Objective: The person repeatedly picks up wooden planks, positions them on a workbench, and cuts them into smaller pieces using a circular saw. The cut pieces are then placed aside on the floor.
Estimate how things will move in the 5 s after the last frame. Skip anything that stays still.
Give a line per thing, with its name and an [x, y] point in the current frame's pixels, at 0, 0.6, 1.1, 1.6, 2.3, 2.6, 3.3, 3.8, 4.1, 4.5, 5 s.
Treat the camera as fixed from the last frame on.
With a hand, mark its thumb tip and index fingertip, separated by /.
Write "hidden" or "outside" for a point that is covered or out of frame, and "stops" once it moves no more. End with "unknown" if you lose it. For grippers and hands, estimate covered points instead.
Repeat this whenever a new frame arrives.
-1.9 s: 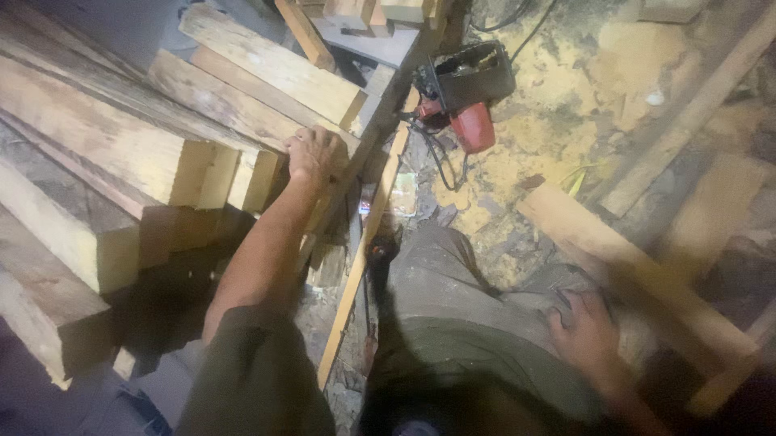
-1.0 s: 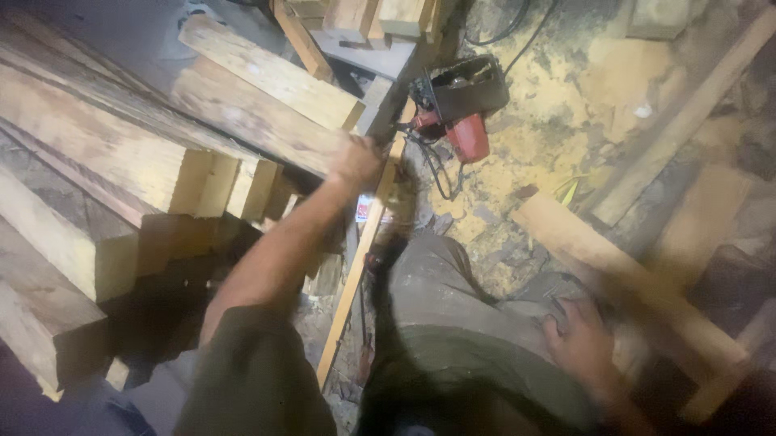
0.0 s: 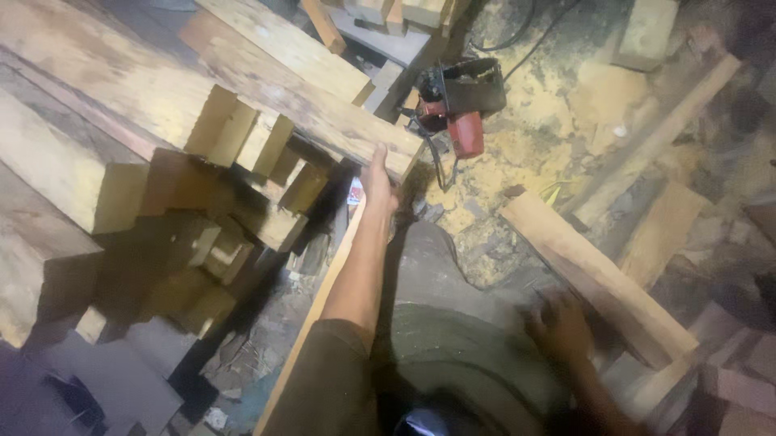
pale wooden plank with dark streaks: [315, 109] [375, 189] [388, 198] [400, 209] [419, 223] [438, 199] [651, 222] [653, 233] [650, 235] [633, 230] [593, 155]
orange-brown two-tone wooden plank: [597, 276] [597, 276] [597, 276] [597, 276] [597, 276] [597, 276] [597, 276] [613, 290] [609, 293] [621, 289] [675, 253]
thin dark pen: hidden hidden [447, 244] [480, 271] [469, 246] [504, 217] hidden hidden hidden outside outside
left hand: [378, 143]/[385, 141] [432, 269]/[422, 256] [430, 283]/[425, 267] [364, 199]/[391, 192] [441, 205]/[465, 187] [485, 199]/[501, 176] [524, 249]/[517, 234] [579, 283]/[627, 255] [596, 279]/[648, 265] [616, 281]/[661, 268] [683, 260]/[735, 244]
right hand: [527, 311]/[539, 294] [507, 270]/[511, 276] [425, 246]/[427, 253] [458, 288]/[481, 264] [437, 276]/[471, 223] [465, 246]/[515, 190] [654, 242]/[705, 202] [719, 260]/[769, 251] outside outside/[770, 341] outside

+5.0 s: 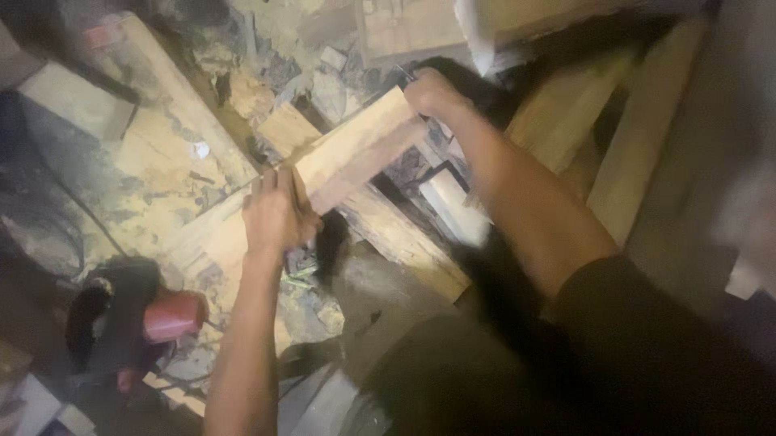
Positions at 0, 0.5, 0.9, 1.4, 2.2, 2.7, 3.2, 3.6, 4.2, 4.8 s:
orange-brown two-tone wooden plank: [318, 179] [322, 159] [323, 157] [307, 177] [285, 173] [280, 173] [283, 173] [288, 174] [288, 178] [300, 172]
thin dark pen: [407, 75] [414, 70] [419, 70] [368, 130] [263, 255] [204, 262] [198, 240] [184, 242] [194, 245] [243, 266]
left hand: [308, 217]/[290, 172] [314, 201]/[292, 130] [308, 198]/[287, 133] [321, 230]/[279, 193] [272, 269]/[286, 262] [210, 279]/[207, 272] [198, 249]/[202, 247] [183, 254]/[186, 252] [198, 258]/[189, 250] [248, 287]/[250, 281]
right hand: [412, 90]/[414, 90] [422, 97]/[422, 100] [421, 92]/[420, 93] [391, 91]/[400, 92] [243, 240]/[241, 218] [281, 224]/[249, 161] [285, 224]/[251, 162] [290, 224]/[255, 166] [290, 229]/[254, 169] [300, 223]/[259, 165]

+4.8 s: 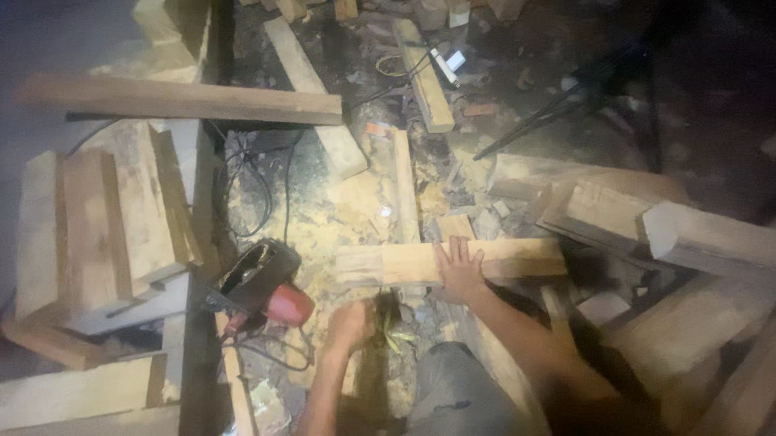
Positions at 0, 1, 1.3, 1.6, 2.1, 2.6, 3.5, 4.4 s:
orange-brown two-tone wooden plank: [473, 262] [478, 329] [444, 334] [414, 348] [380, 355] [333, 356] [221, 410] outside
thin dark pen: [376, 297] [364, 371] [357, 368] [356, 380] [345, 370] [284, 387] hidden hidden
left hand: [370, 314]/[369, 311] [350, 382]/[354, 376] [357, 385]/[349, 366] [359, 387]/[351, 375] [353, 379]/[345, 372] [297, 390]/[303, 399] outside outside
right hand: [432, 296]/[437, 241] [457, 341]/[452, 303] [449, 341]/[447, 307] [417, 347]/[418, 319] [356, 347]/[364, 337] [324, 346]/[334, 348] [223, 416]/[251, 350] [348, 333]/[349, 320]

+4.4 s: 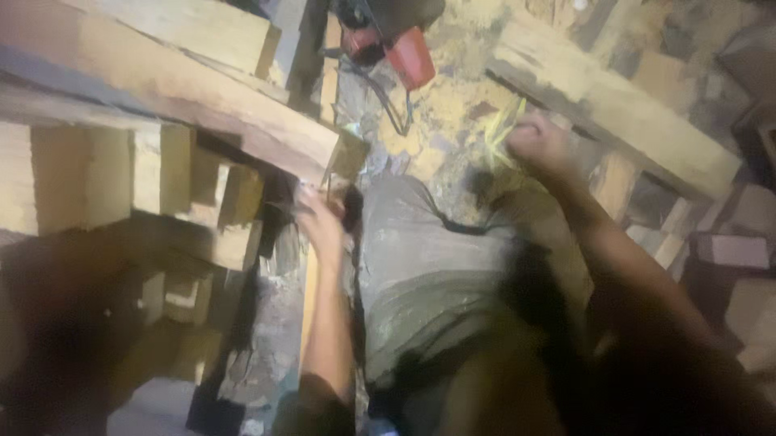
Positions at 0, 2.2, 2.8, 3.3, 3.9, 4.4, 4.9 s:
pale wooden plank with dark streaks: [612, 107] hidden hidden [649, 137] [652, 142] [660, 133] [662, 132]
orange-brown two-tone wooden plank: [188, 97] [500, 131] stops
red and black circular saw: [390, 34] [528, 94] [582, 124] [581, 126] [576, 125] [573, 118] [585, 108]
left hand: [310, 188]/[330, 197] [524, 119]/[523, 95] [580, 144]/[582, 125] [579, 147]/[579, 133] [566, 146]/[570, 136] [563, 146]/[566, 133] [582, 130]/[585, 119]

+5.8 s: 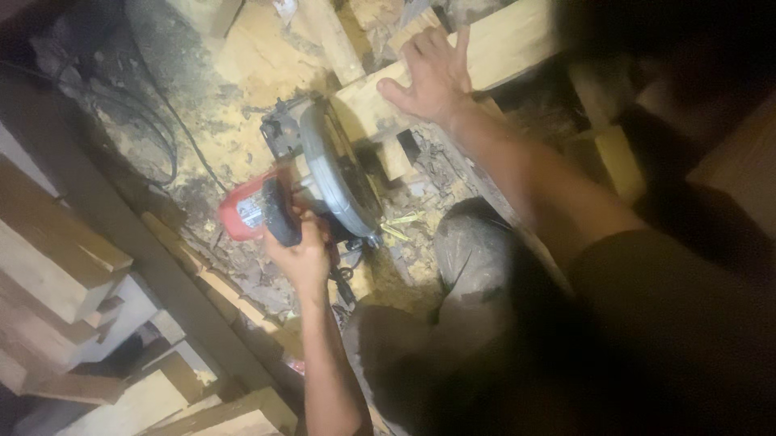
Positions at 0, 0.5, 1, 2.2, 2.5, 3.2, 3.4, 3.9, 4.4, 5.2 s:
pale wooden plank with dark streaks: [412, 87] [413, 89] [413, 88] [436, 58] [436, 58] [435, 65] [436, 69] [457, 158] [361, 243] [2, 420]
red and black circular saw: [301, 182] [299, 174] [292, 159] [221, 266] [220, 258] [255, 201] [237, 213] [226, 235] stops
small pale wood offcut: hidden hidden [240, 141] [273, 116] [254, 122] hidden hidden hidden hidden hidden
left hand: [310, 214]/[298, 210] [303, 203]/[293, 194] [296, 186]/[286, 179] [217, 299]/[176, 280] [211, 292]/[175, 281] [222, 240]/[229, 230] [204, 250]/[215, 236] [217, 307]/[227, 307] [383, 395]/[300, 369] outside
right hand: [385, 88]/[405, 54] [386, 89]/[404, 52] [386, 89]/[406, 54] [301, 121]/[273, 78] [315, 129]/[275, 97] [415, 123]/[403, 55] [424, 97]/[396, 51] [456, 176]/[433, 163] [401, 304]/[319, 286] [445, 336]/[419, 321]

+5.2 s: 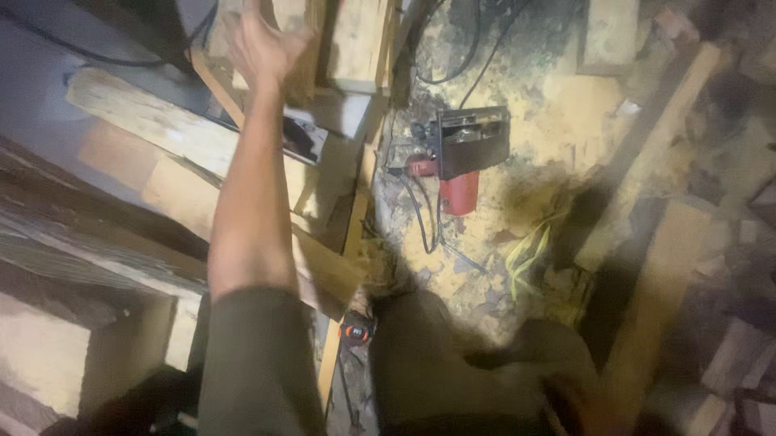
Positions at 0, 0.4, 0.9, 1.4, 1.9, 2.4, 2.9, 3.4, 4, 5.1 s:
pale wooden plank with dark streaks: [289, 30] [273, 31] hidden hidden hidden hidden hidden hidden hidden hidden
orange-brown two-tone wooden plank: [206, 212] [206, 212] [259, 185] [266, 178] [369, 248] [529, 198] [544, 193] [558, 195] [519, 153] [555, 161]
left hand: [299, 25]/outside [337, 53]/[306, 25] [339, 274]/[322, 269] [308, 233]/[317, 226] [413, 351]/[409, 345] [511, 294]/[496, 266] [529, 281]/[493, 256] [532, 289]/[522, 277] [560, 302]/[553, 299] [529, 291]/[529, 291]
right hand: [524, 360]/[523, 331] [533, 366]/[537, 341] [533, 375]/[531, 352] [533, 375]/[537, 351] [537, 376]/[544, 347] [547, 384]/[551, 355] [559, 382]/[569, 353] [626, 348]/[638, 342] [652, 359]/[703, 400] [661, 387]/[707, 412]

